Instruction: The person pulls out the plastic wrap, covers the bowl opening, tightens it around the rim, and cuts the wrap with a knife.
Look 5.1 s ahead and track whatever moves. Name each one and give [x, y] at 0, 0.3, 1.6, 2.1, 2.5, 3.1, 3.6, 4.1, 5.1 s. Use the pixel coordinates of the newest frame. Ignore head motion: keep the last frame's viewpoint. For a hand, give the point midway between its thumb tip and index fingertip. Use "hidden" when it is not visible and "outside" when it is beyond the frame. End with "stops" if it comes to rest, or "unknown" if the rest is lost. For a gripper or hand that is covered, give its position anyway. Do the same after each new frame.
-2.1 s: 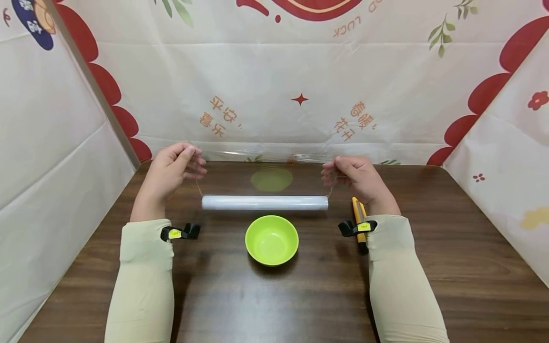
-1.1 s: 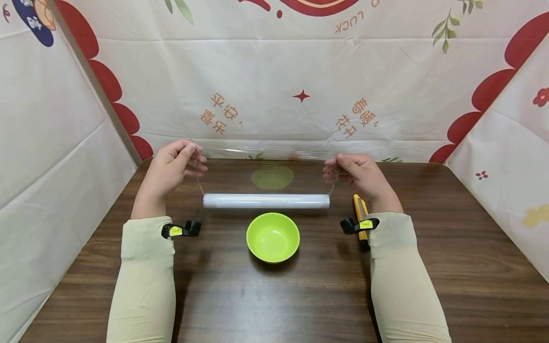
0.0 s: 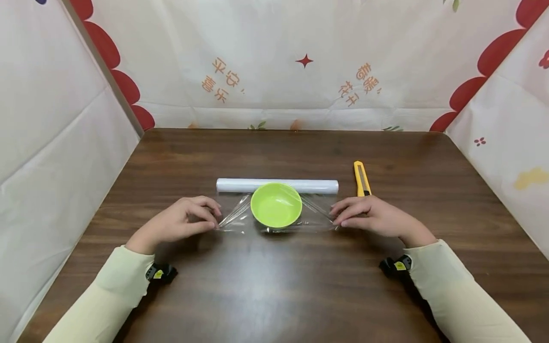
lime green bowl: [276, 206] [276, 206] [275, 209] [276, 208] [273, 212] [272, 216] [262, 208] [258, 194] [260, 195]
roll of plastic wrap: [277, 185] [277, 185] [277, 185] [277, 185] [277, 185] [277, 194] [298, 193] [298, 204] [304, 199]
left hand: [224, 225] [236, 226] [264, 208] [267, 212] [265, 211] [258, 219] [254, 194] [259, 171] [259, 172]
right hand: [347, 222] [332, 225] [305, 209] [305, 208] [302, 211] [305, 190] [317, 197] [305, 211] [307, 192]

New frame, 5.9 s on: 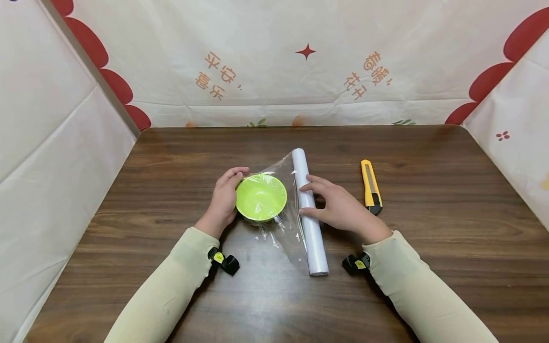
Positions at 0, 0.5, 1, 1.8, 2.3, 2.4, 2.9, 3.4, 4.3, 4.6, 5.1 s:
roll of plastic wrap: [307, 208] [306, 209] [307, 209] [306, 208] [306, 210] [307, 209] [308, 209] [309, 208] [315, 208] stops
left hand: [253, 172] [250, 188] [247, 193] [266, 176] [261, 177] [260, 177] [256, 178] [254, 177] stops
right hand: [309, 201] [306, 202] [307, 202] [308, 203] [311, 204] [311, 203] [308, 204] [311, 204] [316, 204] [315, 205] [321, 202]

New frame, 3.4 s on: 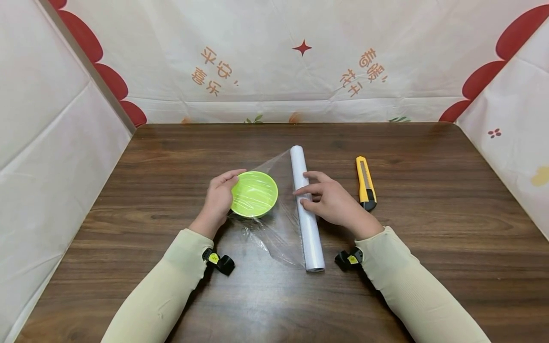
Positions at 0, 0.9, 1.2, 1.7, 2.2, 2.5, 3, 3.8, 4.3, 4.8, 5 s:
lime green bowl: [254, 194] [252, 194] [250, 194] [250, 193] [247, 193] [246, 193] [244, 194] [241, 195] stops
roll of plastic wrap: [305, 204] [311, 204] [312, 204] [315, 205] [316, 205] [317, 205] [318, 205] [317, 205] [310, 205] stops
yellow utility knife: [365, 182] [365, 182] [365, 182] [365, 182] [365, 182] [365, 182] [365, 182] [365, 182] [365, 183] [357, 183] [349, 172]
left hand: [250, 173] [249, 173] [248, 172] [246, 172] [244, 172] [242, 172] [240, 172] stops
right hand: [307, 200] [312, 200] [311, 201] [316, 198] [316, 199] [317, 199] [319, 199] [319, 198] [362, 175] [366, 186] [361, 173]

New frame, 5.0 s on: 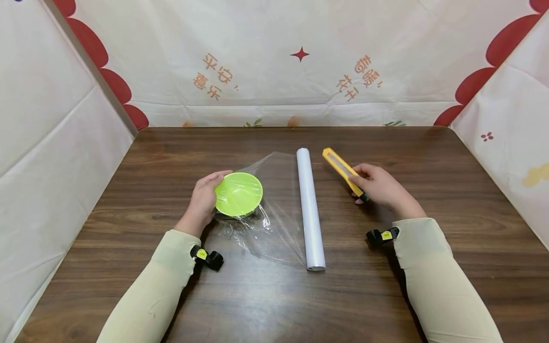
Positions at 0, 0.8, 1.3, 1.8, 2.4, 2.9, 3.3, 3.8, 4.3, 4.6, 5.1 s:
yellow utility knife: [346, 173] [354, 148] [356, 152] [359, 155] [362, 155] [366, 148] [324, 137] [305, 159] stops
left hand: [236, 174] [235, 174] [235, 174] [235, 174] [234, 174] [225, 168] [266, 136] [290, 151] [292, 153] stops
right hand: [357, 174] [362, 156] [365, 159] [372, 159] [374, 156] [374, 140] [327, 125] [304, 144] [304, 152] [306, 154] [307, 156]

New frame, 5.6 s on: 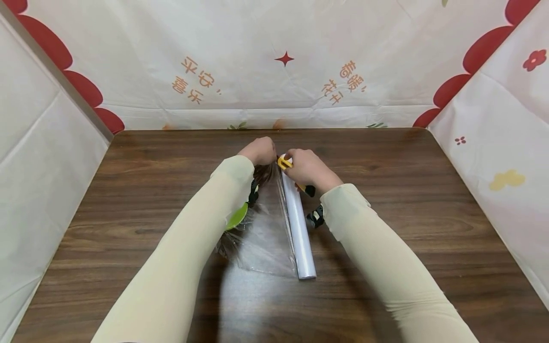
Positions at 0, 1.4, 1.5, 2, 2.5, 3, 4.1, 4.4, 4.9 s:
yellow utility knife: [291, 170] [305, 195] [305, 197] [307, 201] [310, 209] [311, 217] [316, 231] [318, 235] [320, 242]
right hand: [294, 164] [301, 185] [301, 186] [303, 192] [305, 198] [305, 205] [310, 219] [311, 223] [312, 230]

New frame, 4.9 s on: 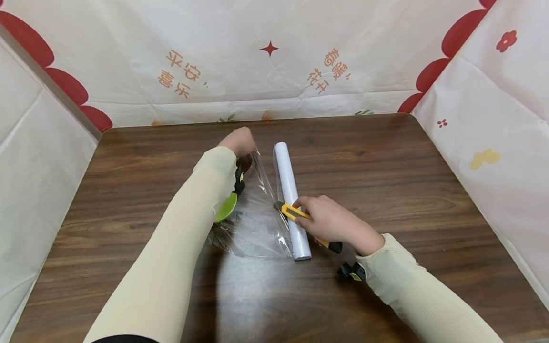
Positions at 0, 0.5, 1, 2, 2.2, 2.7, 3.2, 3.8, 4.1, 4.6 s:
yellow utility knife: [310, 227] [313, 236] [317, 247] [320, 261] [321, 262] [323, 268] [326, 275] [328, 278] stops
clear plastic wrap sheet: [254, 207] [254, 207] [254, 207] [249, 206] [249, 205] [247, 203] [245, 204] [242, 203] stops
left hand: [259, 148] [260, 148] [259, 147] [256, 147] [252, 145] [251, 144] [250, 144] [245, 146] [242, 145] [235, 146]
right hand: [302, 215] [305, 224] [308, 234] [310, 247] [310, 248] [312, 254] [312, 262] [314, 266] stops

